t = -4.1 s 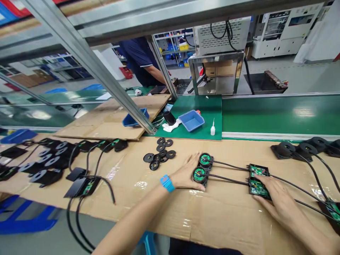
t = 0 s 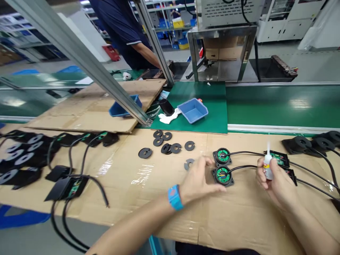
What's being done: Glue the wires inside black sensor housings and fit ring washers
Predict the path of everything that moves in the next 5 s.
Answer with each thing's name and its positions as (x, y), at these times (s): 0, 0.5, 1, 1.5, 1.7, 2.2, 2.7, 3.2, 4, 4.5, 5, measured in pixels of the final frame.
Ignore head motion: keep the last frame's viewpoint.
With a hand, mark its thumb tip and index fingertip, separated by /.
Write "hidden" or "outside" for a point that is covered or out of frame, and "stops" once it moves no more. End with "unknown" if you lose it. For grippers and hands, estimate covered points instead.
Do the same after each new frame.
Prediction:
black sensor housing with cable and circuit box: (223, 176) (223, 191) (226, 206) (223, 206) (224, 207) (225, 210) (225, 209) (225, 209) (225, 211) (226, 211) (229, 207)
white glue bottle with long nozzle: (268, 166) (261, 166) (280, 178) (276, 188) (272, 189) (260, 196) (257, 196) (257, 196) (257, 196) (267, 194) (264, 193)
left hand: (223, 183)/(210, 161) (227, 205)/(234, 198) (233, 221)/(232, 204) (230, 221)/(228, 211) (230, 220)/(227, 213) (229, 222)/(224, 211) (228, 220)/(224, 213) (228, 220)/(223, 212) (230, 225)/(222, 210) (235, 233)/(219, 205) (236, 229)/(219, 201)
right hand: (271, 157)/(258, 164) (265, 158)/(259, 166) (289, 168)/(273, 175) (280, 183)/(265, 184) (273, 182)/(260, 184) (250, 197)/(249, 196) (245, 198)/(247, 196) (246, 198)/(247, 196) (246, 196)/(249, 197) (259, 194)/(255, 192) (256, 195)/(253, 191)

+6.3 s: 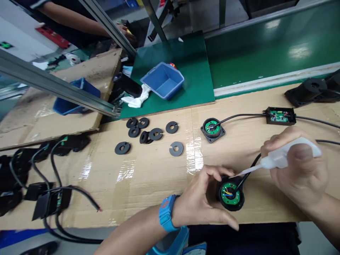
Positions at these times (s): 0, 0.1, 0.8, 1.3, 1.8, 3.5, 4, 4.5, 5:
black sensor housing with cable and circuit box: (212, 129) (212, 129) (207, 159) (211, 167) (211, 168) (214, 155) (220, 158) (220, 160) (215, 150)
white glue bottle with long nozzle: (291, 154) (290, 151) (280, 131) (260, 145) (256, 146) (266, 128) (254, 137) (259, 132) (258, 102)
left hand: (236, 220)/(215, 178) (225, 187)/(202, 153) (215, 166)/(211, 142) (215, 172)/(214, 147) (216, 172)/(214, 148) (223, 169)/(216, 141) (228, 174)/(222, 143) (228, 176)/(223, 145) (193, 156)/(187, 134)

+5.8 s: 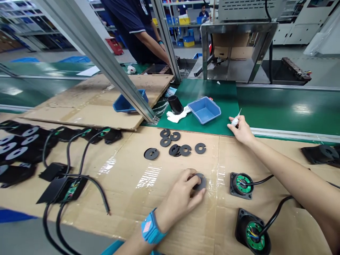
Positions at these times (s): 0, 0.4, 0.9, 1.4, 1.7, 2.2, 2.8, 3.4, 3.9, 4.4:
black sensor housing with cable and circuit box: (253, 234) (253, 234) (253, 227) (249, 224) stops
black slotted ring washer: (199, 182) (235, 219) (244, 228) (246, 236) (256, 230) (258, 228) (255, 225) stops
left hand: (201, 189)/(200, 187) outside/(237, 230) (264, 245)/(248, 235) outside/(247, 243) (260, 250)/(256, 225) (258, 244)/(261, 212) (259, 248)/(259, 217) (258, 217)/(261, 209) (253, 220)/(257, 210) (248, 225)/(258, 221)
right hand: (227, 124)/(230, 118) (264, 155)/(267, 148) (272, 226)/(280, 233) (273, 229)/(279, 235) (272, 228)/(278, 236) (271, 229)/(276, 235) (269, 243)/(269, 224) (263, 234)/(267, 219) (263, 228)/(266, 219) (260, 226)/(265, 221)

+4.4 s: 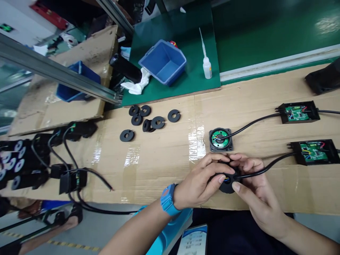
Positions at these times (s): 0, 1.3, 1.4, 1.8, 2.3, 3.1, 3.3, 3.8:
left hand: (224, 179)/(234, 174) (234, 172)/(232, 167) (235, 173)/(233, 167) (222, 175)/(224, 161) (225, 187)/(229, 191) (235, 205)/(215, 193) (234, 196)/(214, 195) (226, 187)/(216, 195)
right hand: (237, 178)/(242, 172) (238, 177)/(240, 158) (238, 177)/(242, 153) (238, 180)/(242, 151) (236, 178)/(239, 152) (236, 179)/(238, 156) (236, 179)/(238, 155) (246, 175)/(243, 159)

